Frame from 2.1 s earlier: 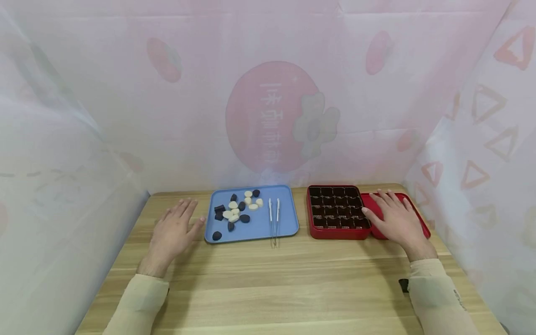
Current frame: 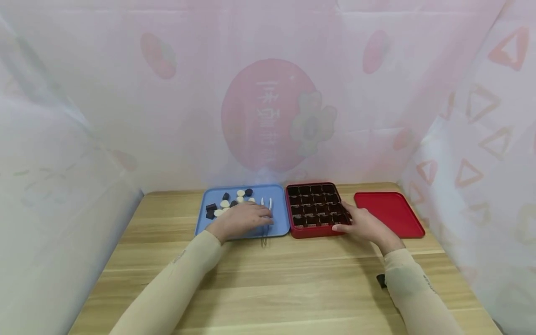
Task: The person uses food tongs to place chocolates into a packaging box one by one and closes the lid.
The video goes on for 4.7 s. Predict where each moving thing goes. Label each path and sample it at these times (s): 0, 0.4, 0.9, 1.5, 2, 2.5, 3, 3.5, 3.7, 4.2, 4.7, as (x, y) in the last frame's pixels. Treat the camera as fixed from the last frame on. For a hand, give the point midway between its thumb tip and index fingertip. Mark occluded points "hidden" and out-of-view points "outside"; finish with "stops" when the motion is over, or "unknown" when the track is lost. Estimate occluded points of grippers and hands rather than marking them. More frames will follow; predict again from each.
metal tongs with white tips: (265, 221) (265, 221) (260, 207) (242, 191) (234, 198) (231, 205) (234, 204) (234, 199) (237, 198) (259, 199) (284, 199)
oval dark chocolate: hidden hidden hidden (237, 218) (237, 218) (237, 218) (239, 215) (239, 214) (243, 212) (267, 212) (295, 212)

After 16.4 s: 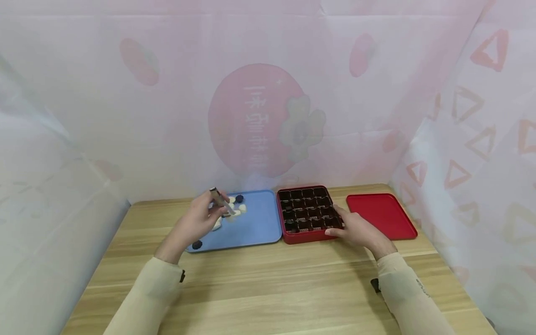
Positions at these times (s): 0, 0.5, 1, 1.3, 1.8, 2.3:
metal tongs with white tips: (224, 202) (205, 219) (194, 227) (192, 227) (188, 226) (198, 226)
left hand: (219, 206) (202, 221) (192, 227) (190, 227) (187, 225) (195, 225)

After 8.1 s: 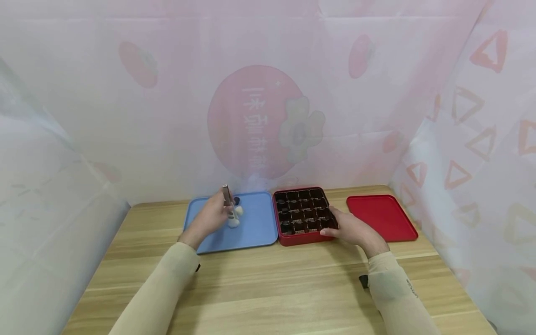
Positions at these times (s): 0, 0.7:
metal tongs with white tips: (229, 202) (252, 198)
oval white chocolate: (234, 222) (260, 217)
left hand: (226, 202) (247, 199)

